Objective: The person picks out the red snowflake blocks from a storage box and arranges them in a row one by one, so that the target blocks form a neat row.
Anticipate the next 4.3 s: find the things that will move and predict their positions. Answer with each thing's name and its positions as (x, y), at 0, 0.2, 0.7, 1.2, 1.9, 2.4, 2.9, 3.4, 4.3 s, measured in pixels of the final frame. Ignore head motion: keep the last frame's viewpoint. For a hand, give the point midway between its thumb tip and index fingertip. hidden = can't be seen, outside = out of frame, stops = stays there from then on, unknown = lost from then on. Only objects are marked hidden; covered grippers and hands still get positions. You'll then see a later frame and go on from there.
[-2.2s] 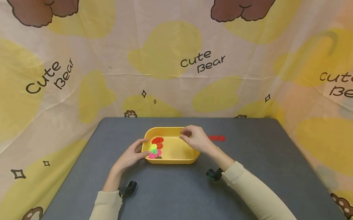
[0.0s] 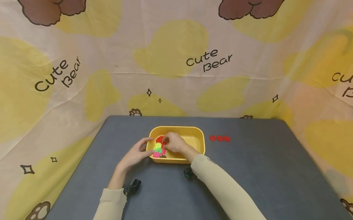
red snowflake block: (164, 145) (164, 145) (167, 143) (170, 143) (179, 140) (196, 137) (214, 137) (227, 136) (234, 138)
right hand: (160, 146) (161, 146) (163, 145) (166, 144) (176, 141) (193, 138) (211, 137) (225, 136) (233, 137)

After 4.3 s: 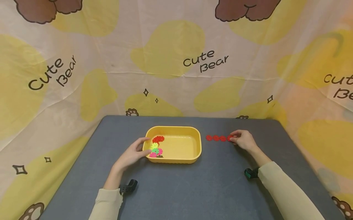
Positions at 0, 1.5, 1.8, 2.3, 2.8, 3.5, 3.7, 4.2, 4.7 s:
right hand: (229, 138) (206, 129) (198, 129) (185, 130) (174, 132) (162, 134) (159, 135) (156, 138) (158, 141)

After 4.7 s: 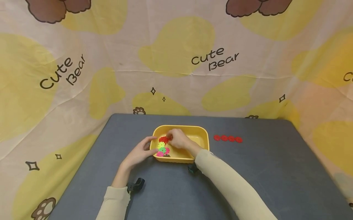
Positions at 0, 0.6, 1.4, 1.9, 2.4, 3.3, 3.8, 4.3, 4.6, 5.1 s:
red snowflake block: (168, 139) (169, 142) (171, 143) (176, 141) (182, 139) (218, 137) (239, 136) (247, 137) stops
right hand: (165, 141) (167, 144) (168, 144) (172, 142) (179, 140) (216, 138) (237, 136) (245, 137) stops

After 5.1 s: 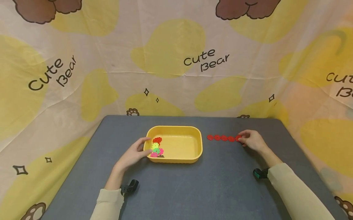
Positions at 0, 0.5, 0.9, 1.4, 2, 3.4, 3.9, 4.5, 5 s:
right hand: (237, 138) (237, 135) (231, 132) (220, 130) (201, 129) (165, 132) (158, 133) (156, 137) (155, 141)

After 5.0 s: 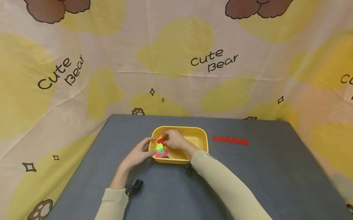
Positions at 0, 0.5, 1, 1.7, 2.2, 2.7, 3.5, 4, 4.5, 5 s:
red snowflake block: (163, 141) (163, 141) (164, 141) (163, 141) (164, 140) (164, 141) (168, 141) (178, 140) (193, 141) (212, 140)
right hand: (161, 141) (161, 143) (160, 144) (160, 144) (159, 144) (161, 145) (167, 142) (177, 140) (192, 142) (211, 141)

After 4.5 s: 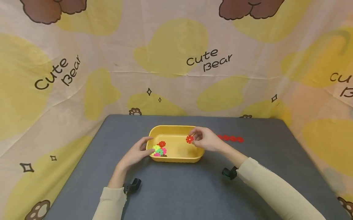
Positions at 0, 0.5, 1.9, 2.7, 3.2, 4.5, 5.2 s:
red snowflake block: (190, 139) (208, 138) (248, 139) stops
right hand: (189, 140) (207, 139) (247, 139) (245, 136) (228, 133) (177, 138) (163, 140)

